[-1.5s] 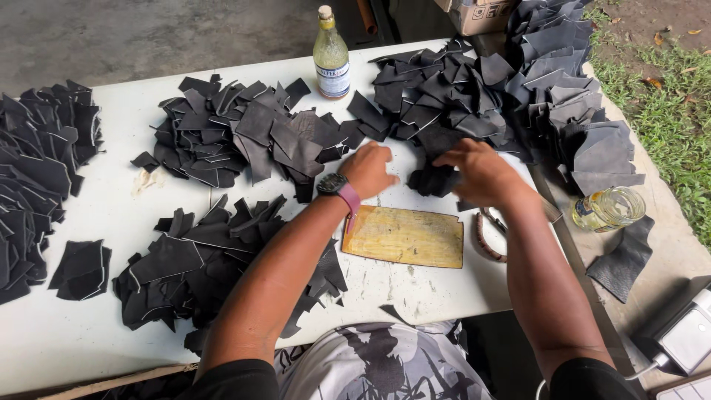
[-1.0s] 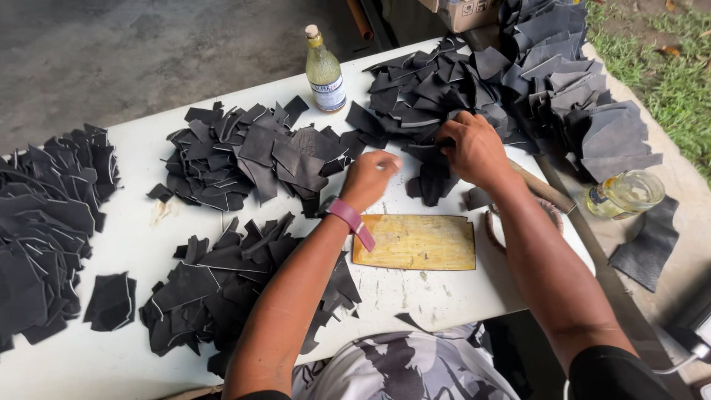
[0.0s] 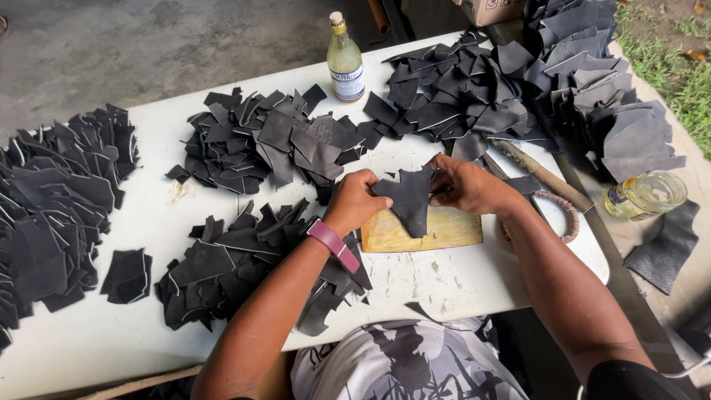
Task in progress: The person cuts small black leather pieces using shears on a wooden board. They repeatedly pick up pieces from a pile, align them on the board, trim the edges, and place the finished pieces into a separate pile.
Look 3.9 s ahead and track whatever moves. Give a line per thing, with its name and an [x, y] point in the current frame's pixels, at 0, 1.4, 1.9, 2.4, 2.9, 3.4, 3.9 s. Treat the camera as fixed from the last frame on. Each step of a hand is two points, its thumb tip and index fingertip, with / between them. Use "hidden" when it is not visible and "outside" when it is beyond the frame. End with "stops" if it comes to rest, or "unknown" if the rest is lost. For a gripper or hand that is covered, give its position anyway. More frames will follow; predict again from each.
yellow wooden template board: [422, 228] [416, 221] [410, 215] [408, 211] [416, 236] stops
triangular black leather piece: [409, 199] [410, 206] [406, 202] [403, 198] [378, 214] [334, 262] [346, 259]
left hand: [390, 202]/[384, 187] [388, 214]/[391, 171] [384, 208]/[388, 187] [381, 205]/[383, 186] [368, 195]/[369, 189] [324, 245]/[326, 224] [423, 139]/[418, 132]
right hand: [433, 202]/[425, 177] [435, 202]/[431, 165] [436, 200]/[431, 164] [434, 203]/[428, 163] [449, 204]/[438, 195] [433, 115]/[431, 97] [474, 134]/[481, 120]

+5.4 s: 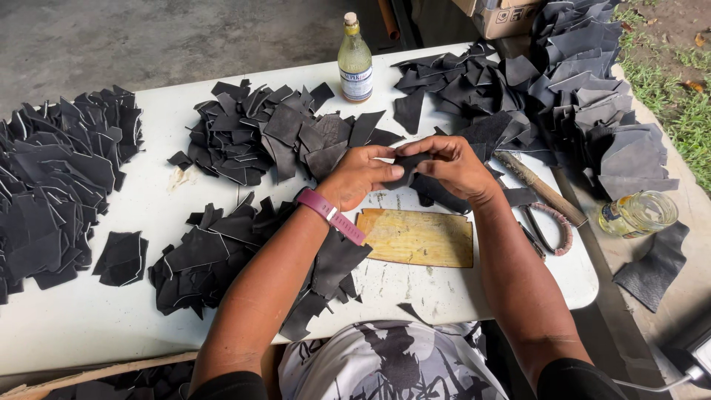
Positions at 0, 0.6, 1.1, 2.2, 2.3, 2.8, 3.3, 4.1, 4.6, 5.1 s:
yellow wooden template board: [414, 238] [414, 238] [414, 238] [414, 238] [414, 238] [416, 238] [414, 232] [414, 254] stops
small black leather scrap: [408, 169] [314, 115] hidden [333, 149] [333, 149] [333, 149] [333, 149] [333, 149] [333, 149] hidden
tapered black leather strip: [364, 128] [364, 128] [361, 128] [406, 232] [404, 231] [401, 230] [400, 225] [334, 256] stops
rounded black leather piece: hidden hidden hidden [432, 153] [431, 153] [414, 162] [414, 162] hidden hidden hidden
left hand: [398, 170]/[399, 155] [313, 133]/[305, 110] [347, 137]/[339, 129] [395, 230]/[386, 236] [392, 230]/[382, 238] [391, 230]/[382, 235] [391, 228]/[378, 234] [361, 210]/[347, 205] [412, 156]/[406, 148] [396, 154]/[399, 155]
right hand: [420, 170]/[408, 152] [403, 130]/[391, 112] [389, 143]/[396, 122] [446, 152]/[446, 143] [445, 152]/[444, 143] [437, 252]/[439, 199] [435, 231]/[438, 204] [418, 190]/[423, 166] [431, 210]/[430, 181] [434, 164]/[426, 157]

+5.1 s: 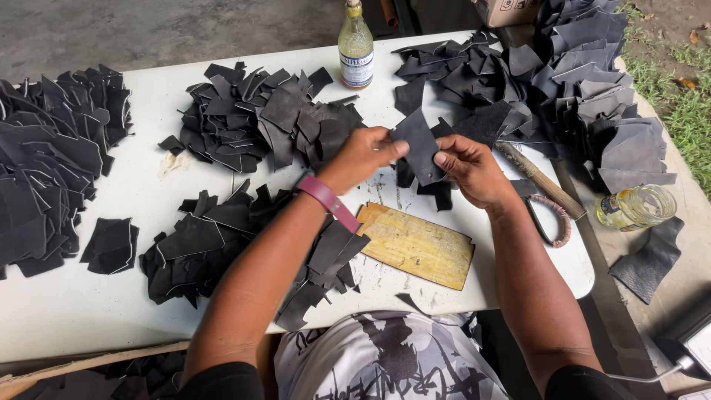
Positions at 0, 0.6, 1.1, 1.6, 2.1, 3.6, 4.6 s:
yellow wooden template board: [414, 244] [415, 245] [411, 215] stops
large shears with wrapped handles: [531, 206] [531, 206] [531, 206] [519, 213] [518, 231] [478, 174] [479, 176]
black leather piece with small hole: [419, 147] [395, 166] [400, 213] [394, 176] [407, 150] [409, 217] [404, 215]
small rectangular black leather strip: [522, 187] [522, 187] [522, 187] [522, 187] [511, 220] [556, 184] [556, 184]
left hand: [398, 144]/[400, 145] [381, 162]/[385, 157] [390, 204]/[379, 201] [390, 190]/[386, 165] [410, 159]/[409, 147] [397, 218]/[389, 198] [388, 235]/[397, 210]
right hand: [436, 156]/[428, 148] [430, 253]/[437, 213] [428, 204]/[425, 182] [528, 230]/[540, 200] [529, 258]/[544, 233] [447, 193]/[462, 195] [451, 192]/[464, 195]

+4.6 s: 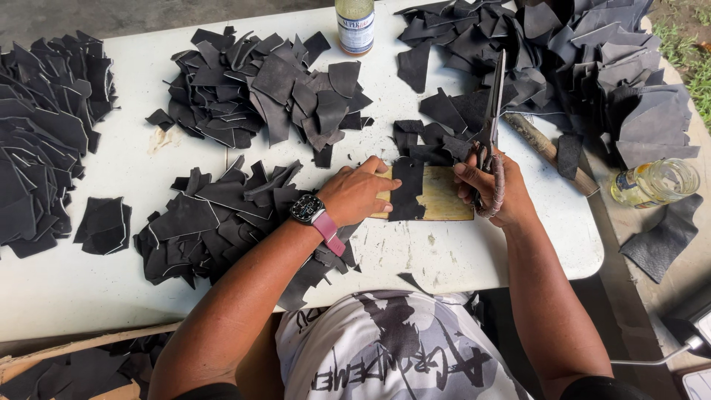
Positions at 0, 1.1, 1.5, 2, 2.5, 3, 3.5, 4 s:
large shears with wrapped handles: [489, 147] [491, 149] [460, 179] [443, 185] [439, 181] [442, 169] [477, 154] [474, 173]
black leather piece with small hole: [407, 190] [421, 183] [419, 90] [424, 76] [428, 85] [432, 115] [430, 124] [421, 131]
left hand: [389, 211]/[398, 185] [412, 191]/[406, 167] [409, 125]/[409, 95] [420, 116]/[423, 63] [428, 124]/[433, 70] [438, 141]/[442, 87] [424, 137]/[447, 106] [396, 141]/[433, 127]
right hand: [457, 165]/[471, 168] [455, 165]/[473, 174] [435, 191]/[436, 199] [414, 193]/[418, 190] [417, 189]/[419, 198] [414, 179]/[418, 192] [445, 161]/[450, 180] [459, 186]/[470, 198]

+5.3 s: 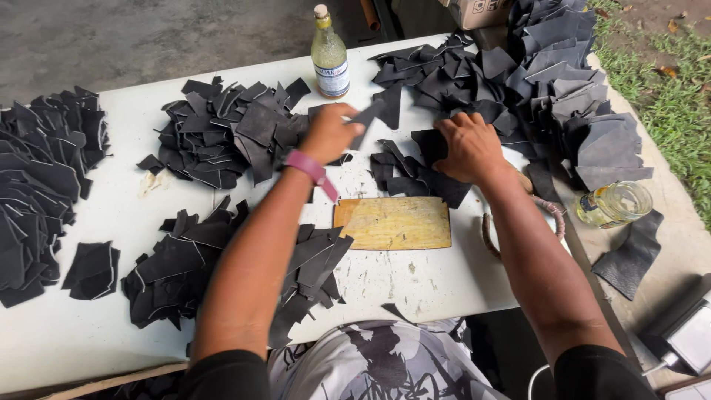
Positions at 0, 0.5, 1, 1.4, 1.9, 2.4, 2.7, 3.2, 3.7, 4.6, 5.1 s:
wedge-shaped black leather piece: [431, 147] [398, 197] [382, 220] [380, 226] [343, 188] [305, 150] hidden hidden hidden hidden hidden
small angular black leather scrap: hidden hidden hidden hidden [399, 176] [397, 152] [337, 121] [321, 119] stops
long textured black leather piece: hidden hidden hidden hidden hidden hidden hidden [377, 135] [383, 158] [383, 172] [402, 166]
left hand: [359, 130]/[357, 117] [376, 187]/[363, 192] [369, 209]/[360, 195] [367, 216]/[358, 204] [303, 137]/[295, 120] [385, 167]/[384, 155] [338, 134]/[336, 125] [355, 142]/[348, 118] [377, 139]/[366, 116] [368, 147]/[359, 123] [387, 164]/[392, 142]
right hand: [438, 161]/[440, 120] [404, 186]/[400, 175] [416, 181]/[413, 170] [401, 219]/[401, 191] [405, 192]/[403, 169] [404, 151]/[406, 149] [403, 144]/[400, 136] [391, 136]/[387, 130] [391, 162]/[396, 143] [396, 196]/[392, 164] [415, 177]/[418, 154]

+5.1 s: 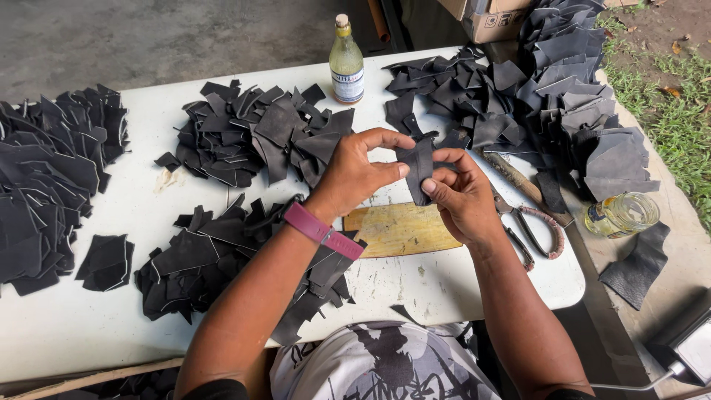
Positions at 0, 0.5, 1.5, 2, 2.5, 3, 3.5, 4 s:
long textured black leather piece: [418, 169] [423, 178] [403, 163] [407, 158] [403, 150] [386, 176] [380, 178] [388, 182]
left hand: [404, 167]/[409, 145] [413, 186]/[411, 138] [388, 140]/[386, 112] [401, 167]/[405, 125] [398, 156]/[400, 132] [375, 160]/[385, 134] [365, 172]/[376, 151] [374, 178]/[375, 168]
right hand: [430, 180]/[433, 159] [436, 185]/[431, 166] [419, 181]/[430, 161] [418, 180]/[424, 152] [401, 183]/[406, 181] [408, 195]/[411, 150] [393, 187]/[398, 163] [397, 184]/[405, 167]

